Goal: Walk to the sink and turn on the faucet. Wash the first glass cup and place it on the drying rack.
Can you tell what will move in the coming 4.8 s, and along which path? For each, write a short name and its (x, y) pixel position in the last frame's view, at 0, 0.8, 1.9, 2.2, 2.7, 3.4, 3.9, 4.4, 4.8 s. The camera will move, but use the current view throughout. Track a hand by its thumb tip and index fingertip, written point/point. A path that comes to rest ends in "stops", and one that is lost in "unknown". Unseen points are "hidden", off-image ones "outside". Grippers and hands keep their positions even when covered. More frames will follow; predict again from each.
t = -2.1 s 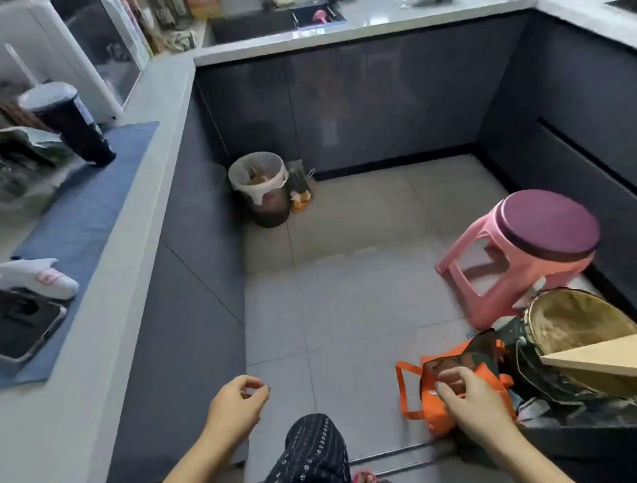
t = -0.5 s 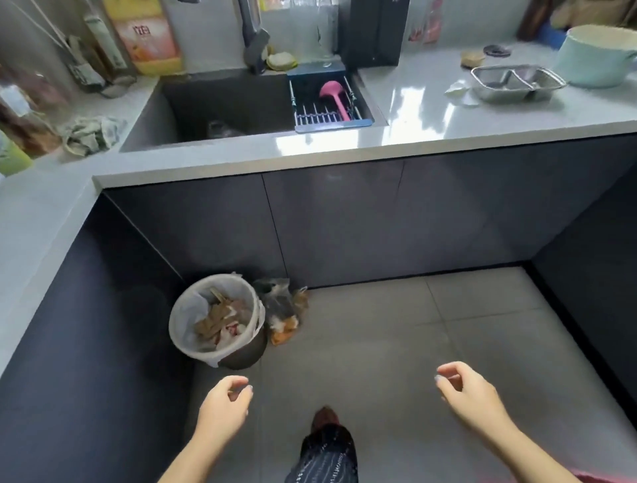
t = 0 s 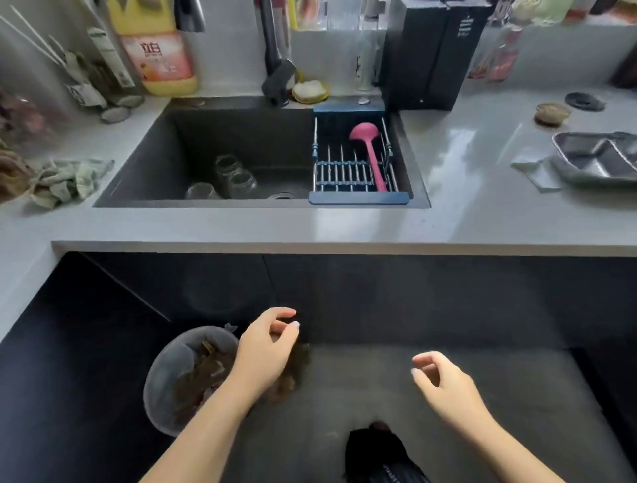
glass cup with pink flower pattern: hidden (241, 177) (243, 179) (245, 123) (223, 117) (220, 117) (219, 119) (208, 106) (208, 107)
dark faucet lever handle: (280, 80) (280, 80) (280, 80) (280, 80) (277, 81) (275, 81) (275, 79) (273, 68) (273, 68)
left hand: (295, 325)/(300, 316) (216, 179)/(216, 166) (233, 175)/(217, 167) (242, 121)/(232, 119) (216, 112)/(206, 106) (215, 112)/(202, 107) (214, 113)/(200, 108) (200, 88)/(181, 87) (205, 81)/(194, 92)
right hand: (413, 371)/(409, 364) (298, 151)/(295, 141) (261, 177)/(263, 179) (260, 106)/(268, 117) (286, 71)/(290, 80) (282, 71)/(288, 81) (281, 72)/(287, 81) (223, 120)/(209, 115) (217, 120)/(220, 125)

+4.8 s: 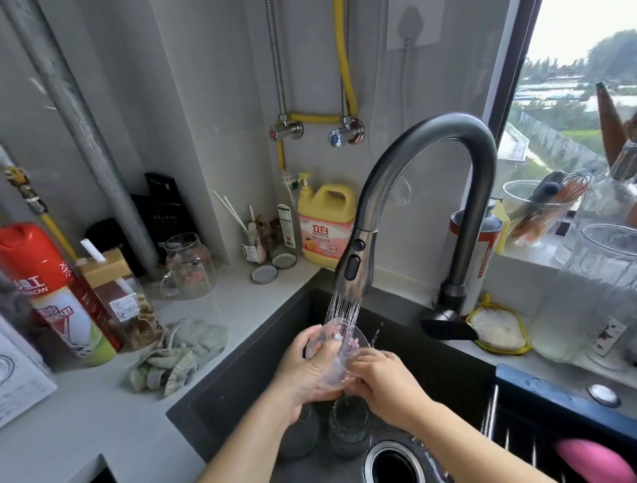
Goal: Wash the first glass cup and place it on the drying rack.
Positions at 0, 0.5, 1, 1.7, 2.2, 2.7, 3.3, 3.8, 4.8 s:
glass cup with pink flower pattern: (336, 354) (329, 354) (329, 356) (335, 355) (332, 345) (336, 343) (340, 355) (339, 357) (439, 410)
left hand: (343, 335)/(329, 324) (335, 333)/(336, 327) (351, 352)/(337, 331) (365, 370)/(332, 327) (355, 349)/(331, 324) (360, 353)/(335, 320) (353, 354)/(338, 326) (354, 382)/(341, 311) (425, 475)/(409, 377)
right hand: (340, 378)/(343, 376) (330, 381)/(322, 384) (332, 388)/(332, 391) (338, 383)/(327, 383) (335, 367)/(327, 367) (335, 366)/(330, 370) (333, 369)/(325, 382) (343, 379)/(342, 353) (416, 425)/(448, 365)

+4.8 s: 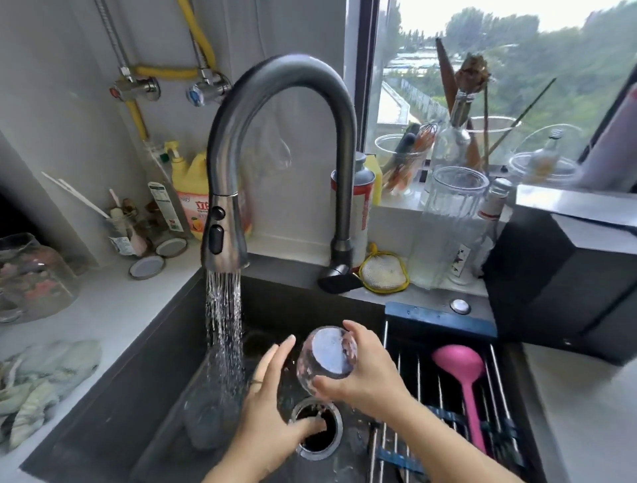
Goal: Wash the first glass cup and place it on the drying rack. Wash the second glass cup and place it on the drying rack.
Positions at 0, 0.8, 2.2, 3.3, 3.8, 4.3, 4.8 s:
glass cup with pink flower pattern: (326, 361) (405, 353) (397, 353) stops
ribbed clear glass jar: (261, 401) (261, 401) (231, 375) (231, 346) (220, 347) (225, 357) (212, 361)
left hand: (326, 422)/(298, 338) (308, 417)/(292, 371) (264, 402)/(207, 350) (260, 370)/(214, 313) (255, 367)/(216, 327) (243, 378)/(222, 335) (243, 379)/(214, 338)
right hand: (313, 380)/(340, 316) (391, 367)/(426, 334) (236, 374)/(229, 368) (241, 320)/(239, 334) (232, 309)/(240, 290) (222, 349)/(221, 312) (226, 359)/(213, 321)

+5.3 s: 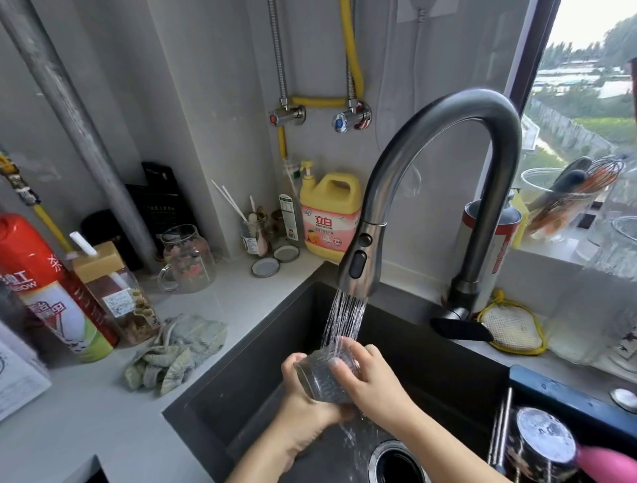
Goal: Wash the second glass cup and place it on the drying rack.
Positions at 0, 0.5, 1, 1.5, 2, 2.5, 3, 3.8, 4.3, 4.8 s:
ribbed clear glass jar: (328, 373) (336, 374) (330, 373) (331, 378) (338, 376) (327, 376) (330, 367) (330, 344) (334, 352) (335, 373)
left hand: (359, 420)/(316, 358) (315, 345)/(328, 359) (341, 360)/(316, 337) (334, 352)/(315, 341) (354, 406)/(327, 342) (334, 417)/(329, 361) (329, 405)/(334, 350) (345, 383)/(335, 325) (354, 393)/(328, 328) (351, 380)/(309, 330)
right hand: (328, 356)/(331, 334) (323, 358)/(330, 347) (347, 333)/(339, 345) (342, 329)/(339, 355) (324, 372)/(333, 325) (344, 408)/(330, 403) (345, 372)/(332, 372) (336, 355)/(333, 361) (340, 324)/(333, 340) (356, 370)/(344, 360)

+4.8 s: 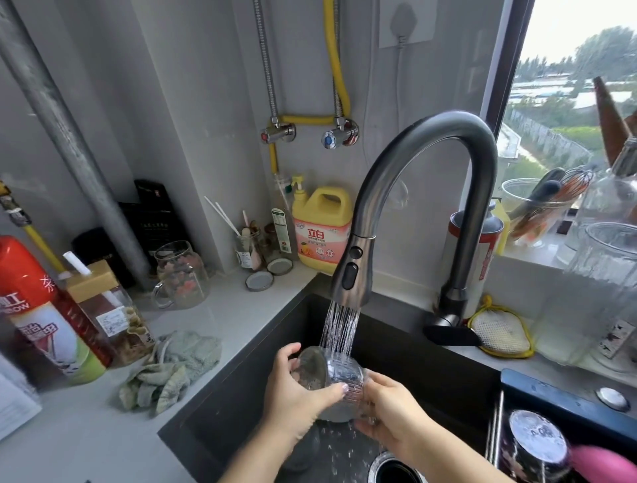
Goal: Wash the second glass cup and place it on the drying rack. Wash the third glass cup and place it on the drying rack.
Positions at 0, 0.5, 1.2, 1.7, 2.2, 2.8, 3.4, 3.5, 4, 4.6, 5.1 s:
ribbed clear glass jar: (331, 383) (340, 377) (357, 399) (550, 479) outside (540, 472) stops
ribbed clear glass jar: (303, 448) (303, 448) (303, 448) (303, 448) (303, 448) (303, 448) (293, 393) (296, 393) (285, 415) (309, 428) (321, 408)
left hand: (346, 390)/(305, 342) (365, 390)/(320, 317) (376, 453)/(352, 376) outside/(440, 406) outside/(435, 438) (313, 444)/(299, 412) (297, 433)/(300, 423) (307, 435)/(312, 438) (344, 446)/(323, 373) (351, 398)/(310, 350) (342, 393)/(297, 343)
right hand: (351, 379)/(340, 370) (328, 415)/(340, 367) (346, 440)/(363, 384) outside/(559, 452) outside (361, 468)/(363, 418) (342, 458)/(341, 433) (343, 455)/(341, 426) (344, 420)/(353, 413) (352, 368)/(356, 386) (339, 363)/(335, 372)

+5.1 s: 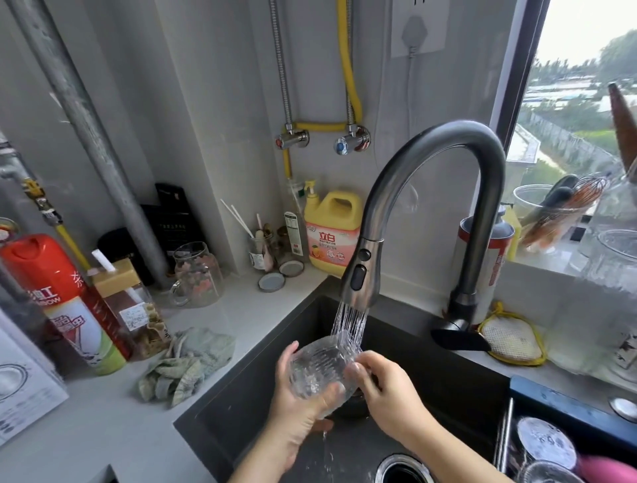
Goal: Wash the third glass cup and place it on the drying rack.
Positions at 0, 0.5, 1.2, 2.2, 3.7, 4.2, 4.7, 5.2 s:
ribbed clear glass jar: (324, 371) (328, 379) (324, 380) (322, 374) (325, 386) (330, 379) (354, 365) (358, 371)
left hand: (350, 391)/(307, 342) (351, 425)/(319, 353) (336, 371)/(321, 349) (340, 363)/(317, 339) (345, 385)/(314, 354) (353, 391)/(301, 334) (377, 365)/(333, 317) (374, 405)/(341, 328)
right hand: (348, 363)/(343, 371) (337, 342)/(325, 361) (348, 423)/(334, 396) (340, 401)/(328, 375) (344, 353)/(339, 376) (355, 374)/(349, 364) (340, 410)/(351, 360) (363, 350)/(356, 387)

